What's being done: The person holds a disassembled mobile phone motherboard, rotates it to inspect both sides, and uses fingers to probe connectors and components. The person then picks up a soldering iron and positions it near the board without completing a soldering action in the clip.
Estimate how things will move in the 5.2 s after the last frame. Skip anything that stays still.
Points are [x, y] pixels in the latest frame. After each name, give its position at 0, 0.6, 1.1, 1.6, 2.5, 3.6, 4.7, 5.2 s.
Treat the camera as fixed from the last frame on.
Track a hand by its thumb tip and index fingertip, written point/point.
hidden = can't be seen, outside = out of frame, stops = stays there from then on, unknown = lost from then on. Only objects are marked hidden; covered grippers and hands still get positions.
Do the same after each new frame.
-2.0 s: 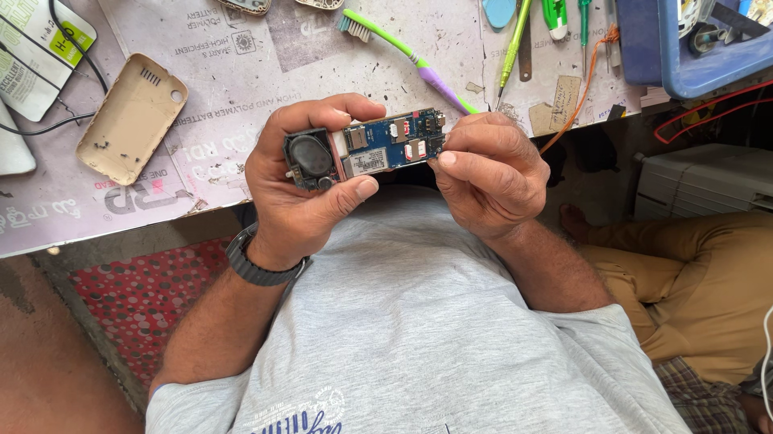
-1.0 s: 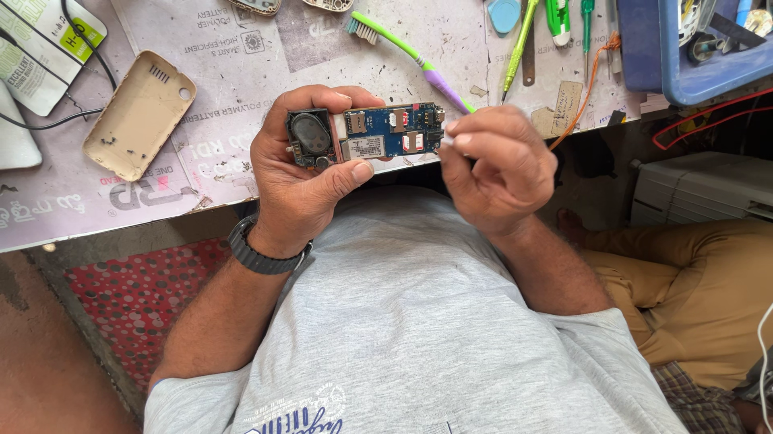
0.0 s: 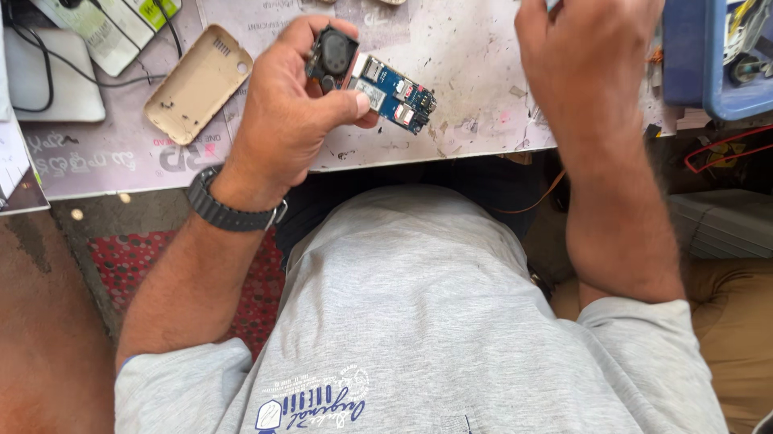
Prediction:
blue phone motherboard with black speaker: [372, 83] [369, 93] [371, 88] [377, 93] [380, 93] [373, 94] [365, 101] [362, 98]
left hand: [363, 97]/[354, 40] [356, 83]/[351, 68] [346, 78]/[343, 65] unknown
right hand: [544, 6]/[550, 7] [497, 64]/[508, 55] [429, 103]/[444, 92] [416, 109]/[431, 104] [403, 159]/[398, 129] [392, 167]/[392, 131] [383, 174]/[383, 138] [383, 170]/[381, 136]

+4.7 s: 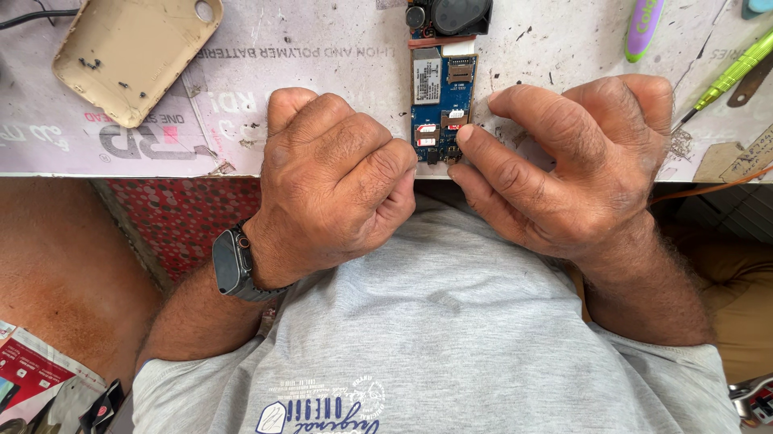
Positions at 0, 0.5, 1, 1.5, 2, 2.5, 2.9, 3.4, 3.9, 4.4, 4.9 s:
blue phone motherboard with black speaker: [444, 75] [442, 70] [424, 71] [419, 70] [426, 66] [425, 62] [413, 63] [383, 43] [386, 151] [377, 150] [367, 156]
left hand: [408, 158]/[409, 158] [400, 149]/[409, 153] [386, 153]/[388, 152] [377, 154]/[384, 151] [380, 153]/[383, 151] [381, 160]/[388, 138] [360, 182]/[355, 103] [363, 188]/[362, 117] [369, 249]/[353, 246] [362, 256]/[348, 251] [343, 247]/[324, 237]
right hand: [451, 176]/[463, 135] [453, 170]/[461, 130] [440, 167]/[447, 127] [442, 166]/[449, 131] [442, 164]/[451, 125] [444, 160]/[449, 122] [420, 136]/[484, 75] [410, 81]/[441, 49] [426, 160]/[413, 144] [408, 160]/[401, 147] [396, 167]/[390, 151]

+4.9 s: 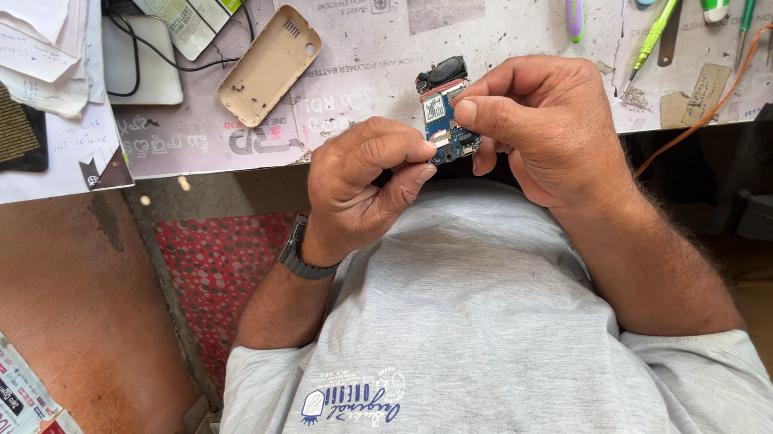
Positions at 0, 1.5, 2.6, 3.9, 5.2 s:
blue phone motherboard with black speaker: [448, 110] [431, 119] [431, 107] [439, 107] [433, 101]
left hand: [435, 169]/[427, 151] [434, 183]/[423, 166] [438, 193]/[427, 179] [444, 192]/[433, 180] [427, 182]/[414, 173]
right hand: [469, 105]/[462, 106] [465, 151]/[450, 112] [471, 174]/[460, 123] [475, 176]/[465, 124] [457, 172]/[454, 121]

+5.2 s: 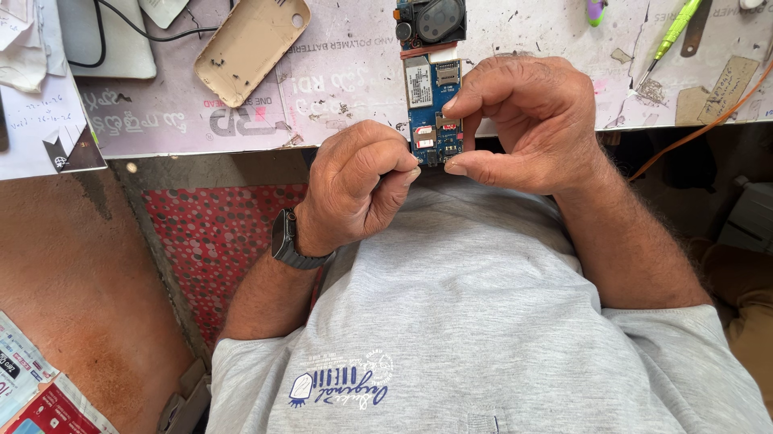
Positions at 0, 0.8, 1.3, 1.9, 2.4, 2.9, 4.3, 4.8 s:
blue phone motherboard with black speaker: [432, 83] [448, 82] [433, 84] [402, 92] [402, 99] [371, 74] [362, 76] [357, 76]
left hand: [422, 171]/[409, 161] [407, 173]/[392, 148] [401, 167]/[388, 147] [376, 171]/[367, 164] [367, 182]/[358, 174] [336, 169]/[322, 157] [308, 172]/[294, 157] [314, 172]/[301, 155]
right hand: [455, 162]/[455, 107] [449, 167]/[462, 115] [432, 170]/[445, 118] [408, 179]/[414, 118] [406, 188]/[412, 128] [385, 172]/[388, 108] [376, 173]/[381, 108] [374, 172]/[379, 111]

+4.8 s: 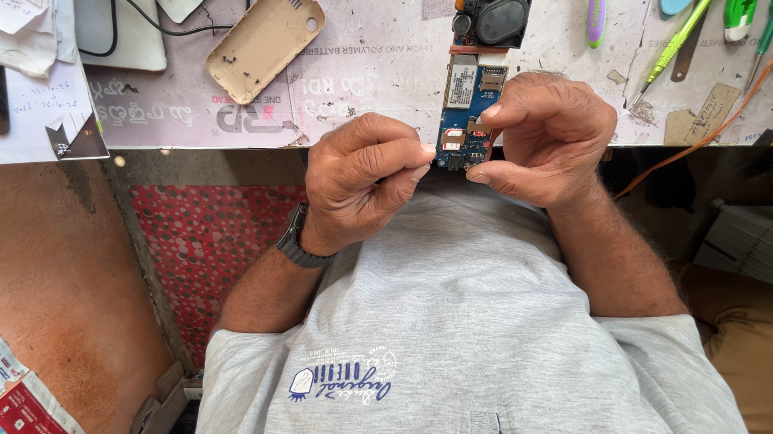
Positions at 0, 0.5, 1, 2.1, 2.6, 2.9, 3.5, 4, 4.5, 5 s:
blue phone motherboard with black speaker: [476, 84] [479, 85] [504, 90] [503, 93] [499, 91] [504, 92] [510, 84] [492, 69] [473, 68] [485, 68]
left hand: [428, 169]/[428, 152] [431, 166]/[431, 151] [438, 170]/[438, 154] [435, 177]/[435, 162] [428, 162]/[430, 149] [390, 120]/[399, 108] [385, 99]/[391, 89] [370, 87]/[373, 76] [343, 108]/[346, 92] [318, 103]/[324, 92]
right hand: [477, 171]/[495, 116] [479, 174]/[497, 117] [498, 183]/[518, 123] [497, 188]/[519, 126] [493, 189]/[515, 127] [497, 185]/[519, 126] [502, 182]/[528, 122] [481, 156]/[498, 109] [474, 151]/[479, 105] [475, 135]/[504, 98]

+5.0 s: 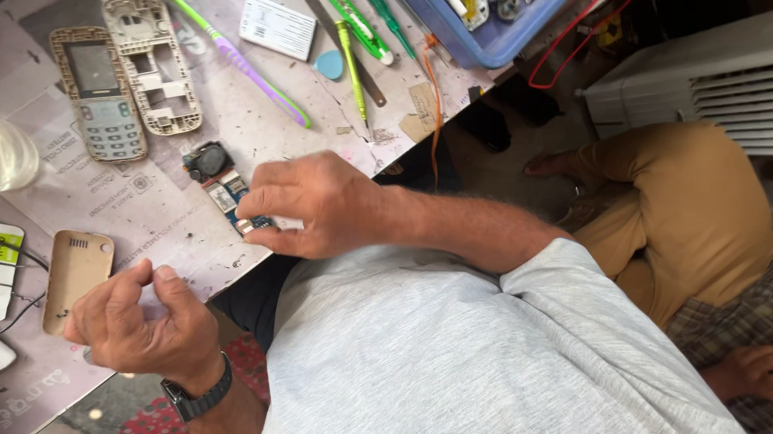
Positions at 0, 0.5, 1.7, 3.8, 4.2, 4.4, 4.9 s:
left hand: [159, 282]/[155, 274] [159, 275]/[176, 307] [181, 247]/[198, 278] unknown
right hand: [251, 239]/[242, 210] [280, 223]/[277, 194] [298, 164]/[300, 149] unknown

